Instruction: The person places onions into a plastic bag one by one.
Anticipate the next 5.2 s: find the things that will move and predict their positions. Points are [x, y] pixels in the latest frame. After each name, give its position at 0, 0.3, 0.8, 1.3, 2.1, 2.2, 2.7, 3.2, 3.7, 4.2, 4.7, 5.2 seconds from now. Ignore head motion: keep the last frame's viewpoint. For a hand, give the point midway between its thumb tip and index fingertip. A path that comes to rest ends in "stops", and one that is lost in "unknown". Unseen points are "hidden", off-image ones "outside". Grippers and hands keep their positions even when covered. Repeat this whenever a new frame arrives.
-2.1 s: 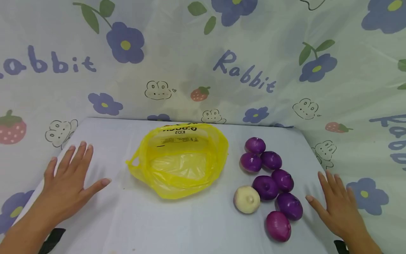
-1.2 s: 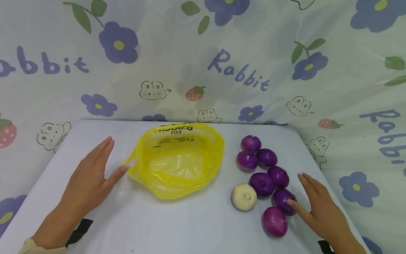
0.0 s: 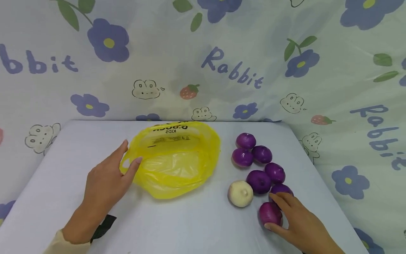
reddish-purple onion: [270, 215] [270, 216] [269, 218] [268, 218] [260, 205] [258, 202] [249, 191] [233, 180] [213, 174] [189, 159] [165, 151] [157, 146]
right hand: [261, 214] [260, 218] [258, 222] [260, 223] [252, 207] [250, 205] [241, 194] [225, 183] [205, 177] [179, 162] [156, 154] [149, 147]

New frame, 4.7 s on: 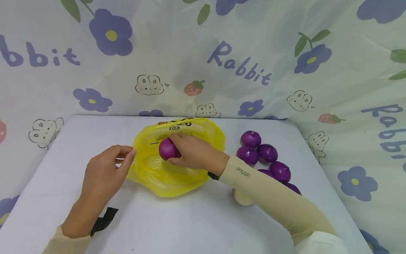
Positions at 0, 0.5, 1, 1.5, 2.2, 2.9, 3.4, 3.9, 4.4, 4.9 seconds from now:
reddish-purple onion: [169, 150] [161, 143] [158, 139] stops
right hand: [160, 152] [153, 145] [147, 140] [146, 139] [149, 137] [153, 141] [154, 151] [159, 163] [181, 177] [205, 192]

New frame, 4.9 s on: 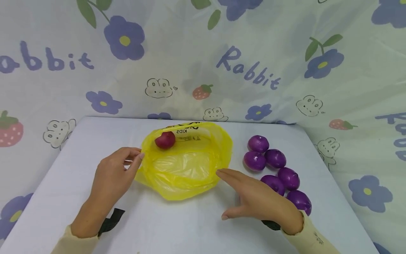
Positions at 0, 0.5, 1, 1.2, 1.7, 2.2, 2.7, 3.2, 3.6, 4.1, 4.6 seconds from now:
white onion: [249, 201] [249, 201] [249, 201] [249, 201] [249, 201] [248, 197] [247, 197] [244, 198] [242, 199] [234, 197] [226, 185]
right hand: [212, 196] [231, 203] [243, 204] [247, 202] [246, 200] [244, 202] [242, 201] [239, 201] [237, 203] [231, 202] [224, 191]

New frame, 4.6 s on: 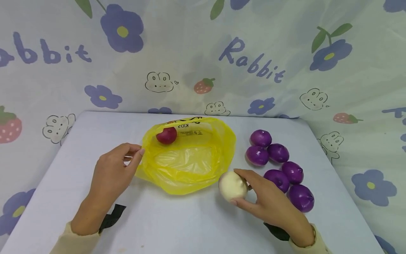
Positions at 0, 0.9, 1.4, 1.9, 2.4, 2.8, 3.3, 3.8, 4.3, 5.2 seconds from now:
white onion: [233, 186] [217, 161] [199, 147] [188, 141] [184, 138] [184, 135] stops
right hand: [227, 187] [211, 162] [191, 148] [182, 143] [178, 143] [178, 138] [179, 136] [177, 137] [180, 140] [182, 138]

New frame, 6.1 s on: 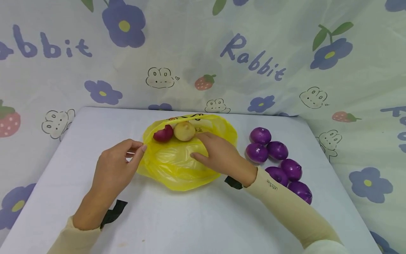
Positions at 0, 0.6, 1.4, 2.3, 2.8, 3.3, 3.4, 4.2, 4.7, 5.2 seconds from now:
dark purple onion: [277, 176] [277, 176] [277, 176] [272, 179] [270, 178] [270, 178] [269, 178] [258, 178] [243, 174] [224, 160]
right hand: [186, 147] [212, 160] [256, 171] [264, 179] [261, 178] [262, 178] [262, 178] [249, 181] [234, 177] [215, 164]

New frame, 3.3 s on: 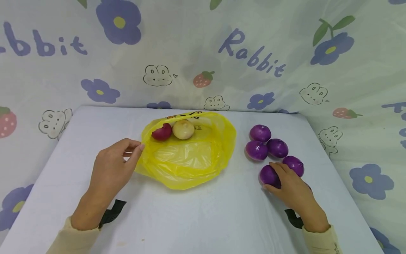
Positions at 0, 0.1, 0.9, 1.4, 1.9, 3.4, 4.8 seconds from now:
dark purple onion: [270, 176] [269, 177] [257, 177] [242, 173] [223, 159] [200, 137] [200, 128]
right hand: [261, 176] [262, 176] [249, 179] [233, 175] [214, 163] [192, 139] [197, 128]

